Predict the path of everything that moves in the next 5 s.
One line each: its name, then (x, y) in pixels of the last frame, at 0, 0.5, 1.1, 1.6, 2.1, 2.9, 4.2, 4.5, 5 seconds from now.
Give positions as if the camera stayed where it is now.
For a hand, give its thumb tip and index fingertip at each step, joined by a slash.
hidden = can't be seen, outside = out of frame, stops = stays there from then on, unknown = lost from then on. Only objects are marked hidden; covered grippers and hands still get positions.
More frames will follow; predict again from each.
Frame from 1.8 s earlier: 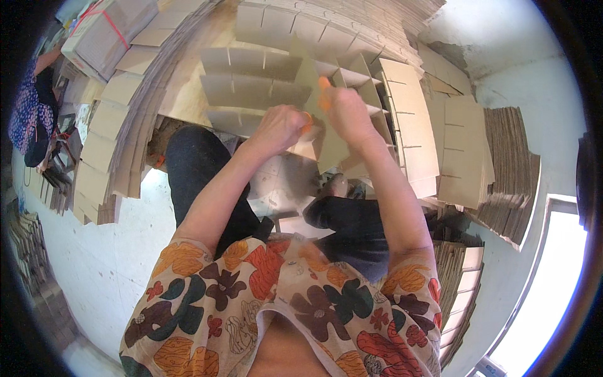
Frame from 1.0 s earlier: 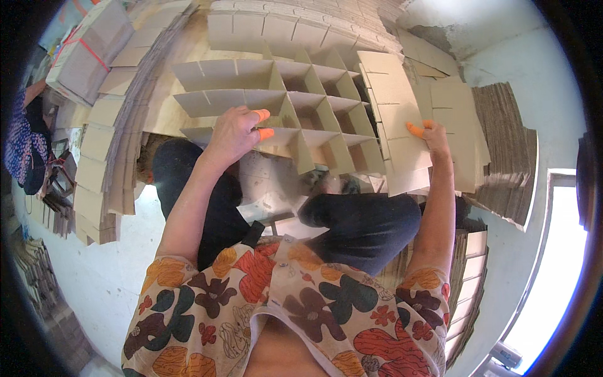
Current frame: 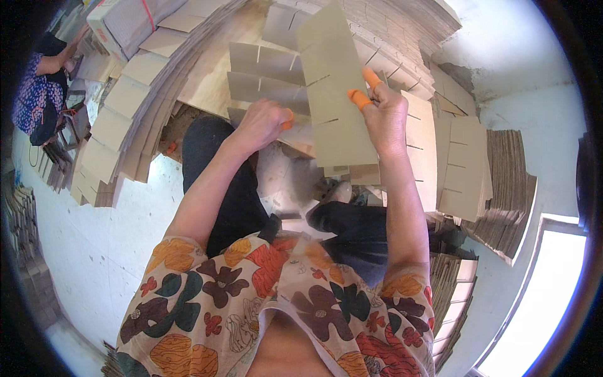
cardboard divider grid: (297, 99) (291, 98) (329, 110) (333, 111) (326, 109) (331, 116) (330, 107) (322, 106) (338, 103)
short slotted cardboard sheet: hidden hidden hidden (334, 90) (340, 108) (337, 119) hidden hidden hidden
short slotted cardboard sheet: (334, 90) (313, 92) (309, 98) (309, 98) (305, 103) (300, 106) hidden hidden hidden
short slotted cardboard sheet: (421, 151) (421, 151) (421, 151) (421, 151) (421, 151) (427, 150) (266, 76) (260, 73) (257, 75)
left hand: (287, 123)/(282, 122) (287, 119)/(287, 120) (290, 120)/(292, 116) (286, 119)/(290, 118) (290, 122)/(292, 117) (283, 121)/(283, 106) (254, 113)/(256, 106) stops
right hand: (353, 95)/(365, 73) (322, 95)/(329, 72) (312, 100)/(317, 88) (313, 120)/(323, 111) (312, 139)/(311, 125) (440, 152)/(436, 157) (291, 59)/(297, 34) (289, 61)/(296, 38) (281, 67)/(292, 46)

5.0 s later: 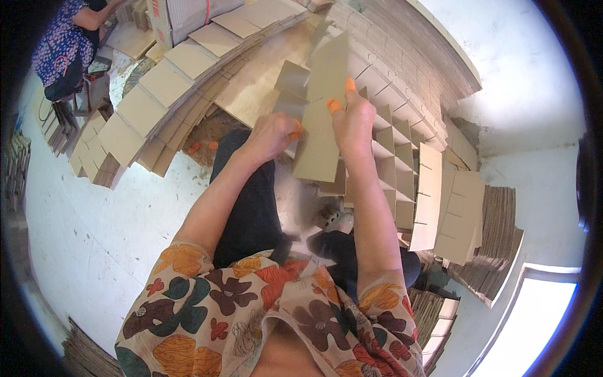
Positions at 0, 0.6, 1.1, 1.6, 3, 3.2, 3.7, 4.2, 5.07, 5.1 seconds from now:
cardboard divider grid: (372, 146) (354, 137) (355, 144) (364, 145) (190, 47) (198, 52) (214, 34) stops
short slotted cardboard sheet: hidden (371, 140) (371, 149) (379, 159) hidden hidden hidden hidden hidden hidden
short slotted cardboard sheet: hidden (342, 121) (341, 132) (357, 134) hidden hidden hidden hidden hidden hidden
short slotted cardboard sheet: (323, 108) (312, 114) (320, 98) (353, 110) hidden hidden hidden hidden hidden hidden
short slotted cardboard sheet: (427, 196) (427, 196) (427, 196) (428, 199) (433, 208) (432, 211) (424, 213) (436, 218) (433, 194) (428, 204)
left hand: (295, 136)/(293, 132) (294, 133)/(297, 127) (294, 149)/(324, 116) (325, 103)/(361, 82) (186, 68)/(188, 48) (207, 68)/(203, 51) (365, 129)/(417, 52) (403, 187)/(529, 28) unknown
right hand: (332, 102)/(346, 84) (308, 153)/(317, 134) (421, 147)/(446, 146) (440, 196)/(439, 199) (455, 199)/(458, 205) (456, 207)/(458, 212) (435, 210)/(436, 210) (447, 213)/(447, 213) (438, 182)/(438, 182) (438, 184)/(438, 183)

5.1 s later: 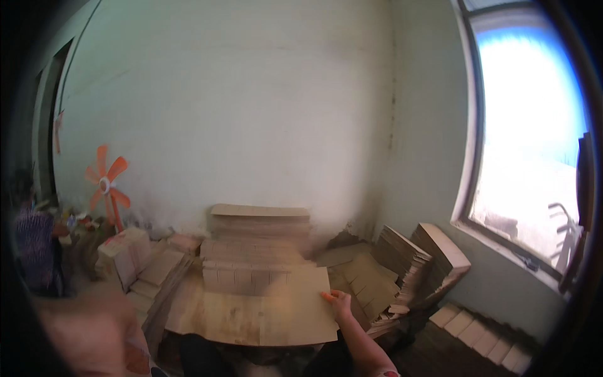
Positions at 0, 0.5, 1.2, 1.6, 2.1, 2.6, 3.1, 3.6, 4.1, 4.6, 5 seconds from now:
short slotted cardboard sheet: (309, 304) (314, 309) (302, 284) (290, 283) (315, 249) (314, 253) (314, 259) (314, 262) (313, 261) (314, 263) (318, 262)
long slotted cardboard strip: hidden hidden hidden (257, 284) (257, 284) (263, 290) (269, 294) (281, 309) (282, 309) (284, 313) (282, 315)
left hand: (173, 276)/(166, 240) (206, 271)/(205, 237) (251, 277)/(237, 260) (282, 295)/(278, 294) (293, 279)/(289, 270) (292, 283)/(293, 281) (305, 294)/(309, 288) (290, 278)/(290, 272) (289, 277)/(292, 272) (294, 280)/(294, 279) (295, 281)/(295, 280)
right hand: (322, 290)/(325, 290) (322, 299)/(323, 300) (318, 278)/(324, 275) (311, 296)/(317, 287) (330, 276)/(338, 258) (326, 285)/(334, 267) (325, 292)/(329, 277) (325, 302)/(329, 284) (325, 301)/(328, 283) (327, 305)/(329, 287) (332, 303)/(334, 282)

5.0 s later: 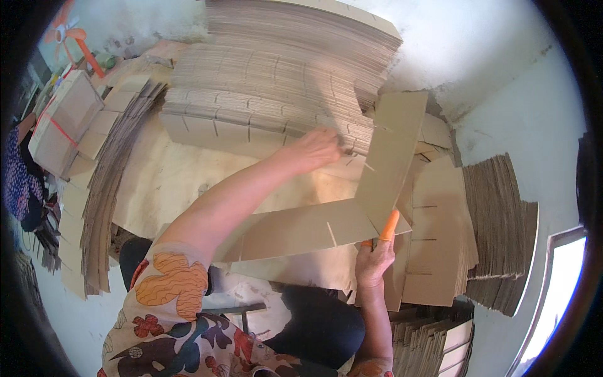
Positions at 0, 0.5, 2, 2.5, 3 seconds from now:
short slotted cardboard sheet: (390, 162) (388, 165) (365, 170) (361, 177) (359, 192)
long slotted cardboard strip: (278, 234) (278, 235) (278, 241) (276, 246) (278, 264)
long slotted cardboard strip: (259, 141) (259, 138) (289, 202) (285, 206) (280, 220)
long slotted cardboard strip: (267, 135) (267, 135) (267, 135) (269, 142) (266, 154)
left hand: (328, 154)/(328, 151) (331, 154)/(334, 150) (324, 143)/(329, 132) (327, 144)/(330, 144) (331, 159)/(332, 157)
right hand: (370, 237)/(395, 211) (369, 239)/(394, 213) (356, 249)/(375, 222) (352, 253)/(372, 224) (359, 269)/(374, 236)

